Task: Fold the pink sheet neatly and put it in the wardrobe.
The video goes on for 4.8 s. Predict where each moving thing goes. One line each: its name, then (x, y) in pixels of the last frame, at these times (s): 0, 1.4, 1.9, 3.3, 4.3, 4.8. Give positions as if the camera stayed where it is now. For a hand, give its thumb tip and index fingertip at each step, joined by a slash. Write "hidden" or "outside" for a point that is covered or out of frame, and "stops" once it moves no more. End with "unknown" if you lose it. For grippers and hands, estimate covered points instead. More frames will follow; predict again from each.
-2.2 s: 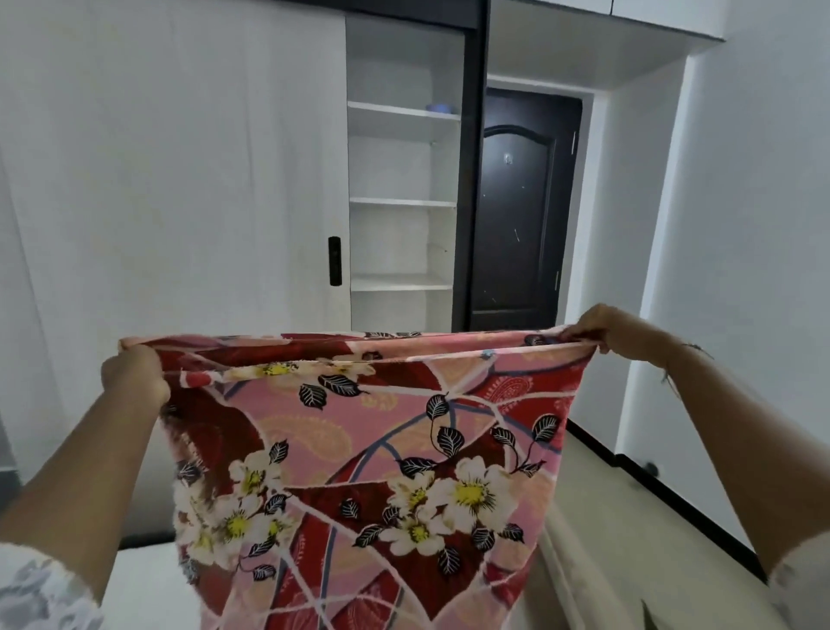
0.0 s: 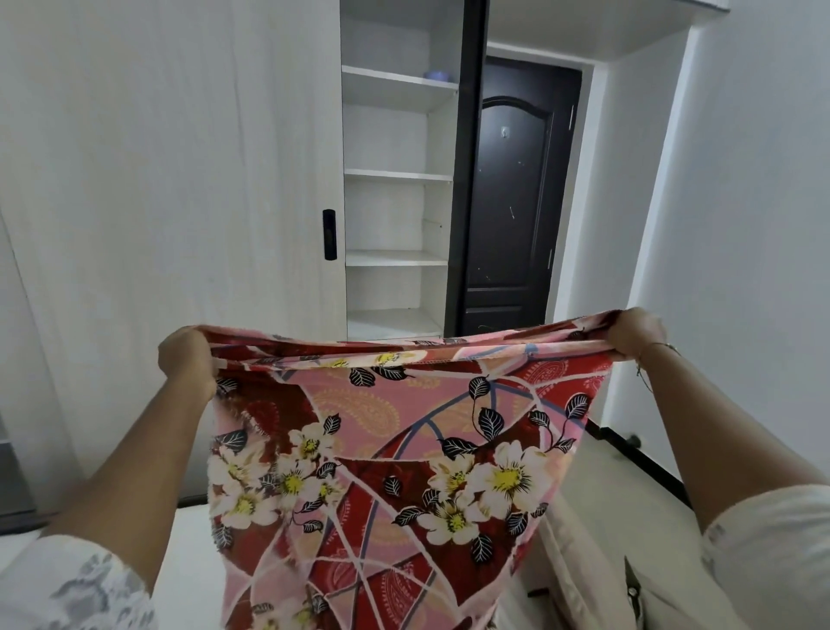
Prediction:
pink floral sheet: (396, 487) (362, 355) (377, 402) (378, 535) (381, 522) (343, 292)
left hand: (199, 348)/(218, 331) (241, 102)/(240, 106) (204, 232)/(203, 235) (342, 381)/(316, 373) (325, 393)/(336, 390) (293, 168)/(310, 171)
right hand: (611, 332)/(609, 337) (463, 124)/(465, 118) (574, 218)/(575, 216) (465, 337)/(457, 350) (409, 403)/(403, 411) (464, 203)/(450, 194)

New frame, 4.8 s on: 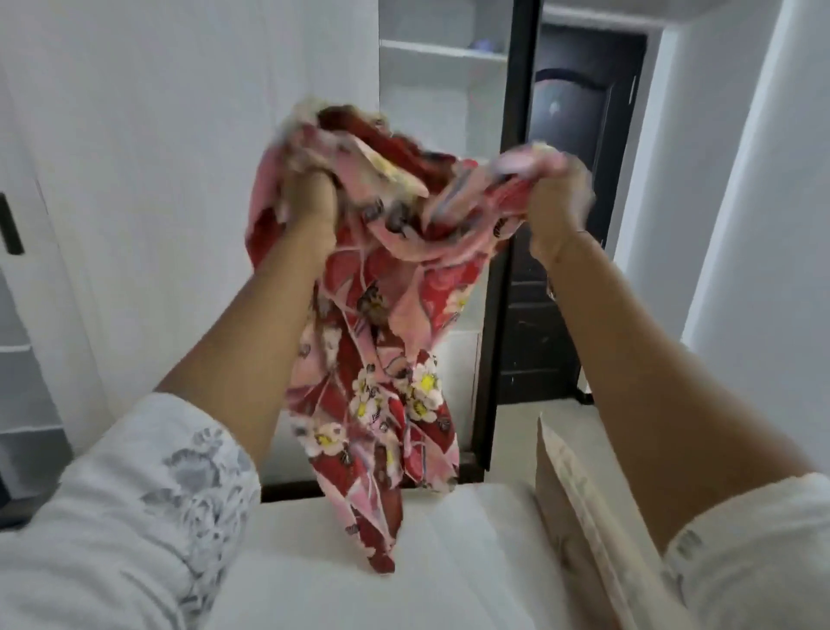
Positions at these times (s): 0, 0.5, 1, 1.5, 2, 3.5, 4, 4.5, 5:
pink floral sheet: (383, 299) (397, 372) (401, 579) (385, 390) (385, 359) outside outside outside outside
left hand: (325, 147)/(345, 150) (256, 202)/(275, 206) (310, 469)/(311, 464) (318, 209)/(321, 208) (224, 260)/(236, 232) unknown
right hand: (538, 187)/(518, 176) (616, 193)/(601, 188) (506, 441)/(523, 456) (477, 178)/(468, 179) (684, 314)/(666, 297) outside outside outside outside

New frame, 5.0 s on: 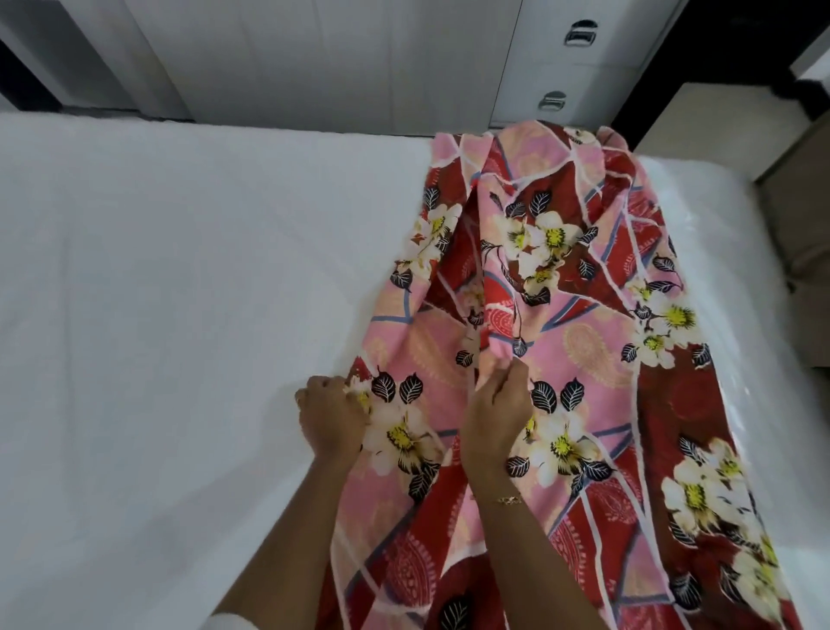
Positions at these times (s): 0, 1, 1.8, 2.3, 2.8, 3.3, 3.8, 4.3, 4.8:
pink floral sheet: (545, 383) (566, 373) (522, 387) (494, 394) (501, 409) (522, 416) (526, 427) (662, 430) hidden
left hand: (350, 392)/(339, 383) (409, 370)/(412, 356) (383, 349)/(396, 349) (383, 371)/(389, 384) (399, 372)/(403, 394) (377, 368)/(387, 363) (392, 384)/(399, 395) (472, 121)/(491, 129) unknown
right hand: (505, 361)/(487, 372) (535, 365)/(534, 357) unknown

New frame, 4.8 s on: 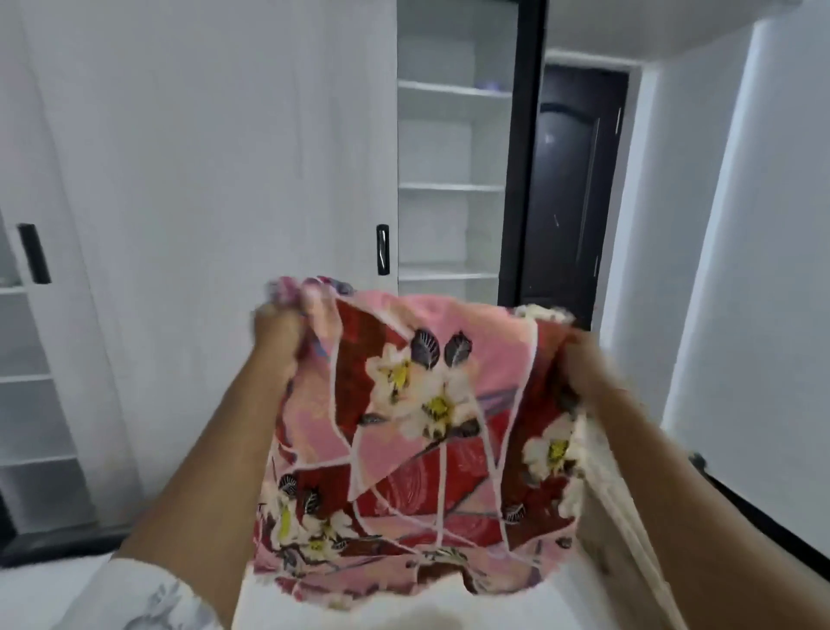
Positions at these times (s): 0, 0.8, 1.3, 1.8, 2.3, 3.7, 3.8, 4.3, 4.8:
pink floral sheet: (421, 442) (402, 521) (384, 489) (382, 544) (366, 384) outside outside outside outside
left hand: (304, 299)/(311, 303) (232, 290)/(236, 285) (188, 306)/(194, 300) (267, 398)/(273, 398) (217, 321)/(213, 304) outside outside outside outside
right hand: (563, 340)/(546, 348) (578, 299)/(563, 301) (590, 313)/(568, 308) (500, 394)/(492, 395) (541, 295)/(516, 278) outside outside outside outside

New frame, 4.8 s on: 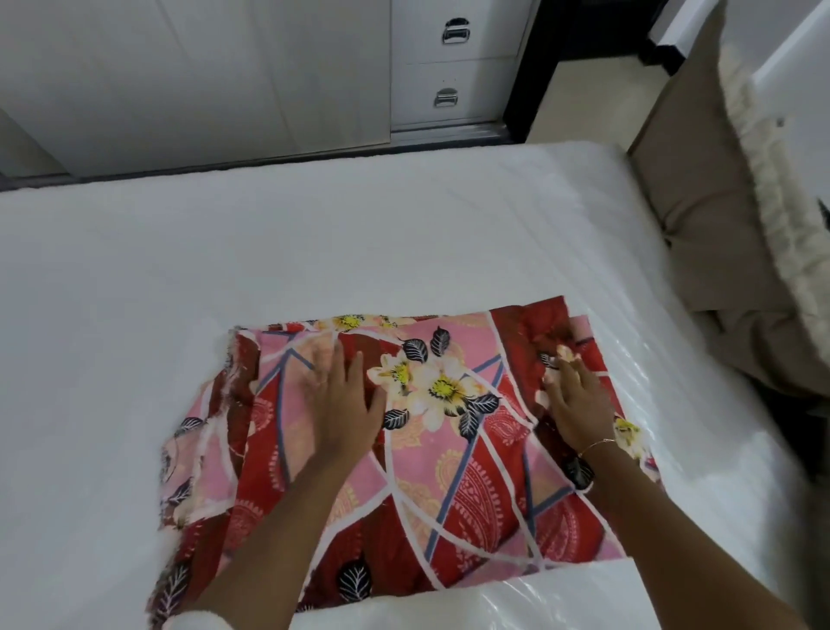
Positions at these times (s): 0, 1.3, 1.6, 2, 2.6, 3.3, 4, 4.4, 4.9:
pink floral sheet: (415, 455) (312, 466) (300, 468) (312, 469) (452, 546) outside outside outside outside
left hand: (384, 381)/(360, 351) (210, 476)/(233, 475) (194, 489)/(158, 482) (271, 428)/(192, 435) (394, 498)/(415, 501) unknown
right hand: (548, 377)/(557, 360) (200, 537)/(190, 493) (291, 471)/(307, 418) (358, 431)/(398, 429) (532, 532)/(527, 532) unknown

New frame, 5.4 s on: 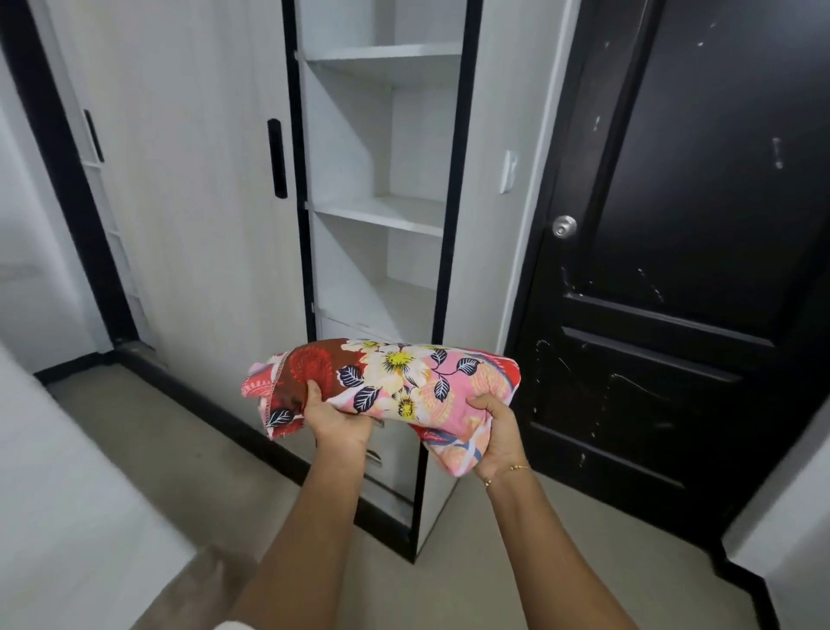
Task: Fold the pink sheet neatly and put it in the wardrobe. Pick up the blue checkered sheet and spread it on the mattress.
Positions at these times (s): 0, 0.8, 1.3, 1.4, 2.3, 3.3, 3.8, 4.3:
pink floral sheet: (385, 390) (372, 174) (380, 192) (381, 193) (385, 195) (393, 199) (393, 199) hidden
left hand: (323, 371)/(348, 368) (330, 162)/(352, 158) (354, 172)/(367, 180) (354, 177)/(364, 182) (346, 181)/(328, 185) (359, 186)/(359, 183) (274, 259)/(269, 260) outside
right hand: (457, 407)/(453, 386) (398, 182)/(402, 171) (398, 192)/(406, 189) (403, 193)/(407, 188) (428, 195)/(442, 181) (366, 178)/(381, 181) (282, 254)/(280, 255) (11, 589)/outside

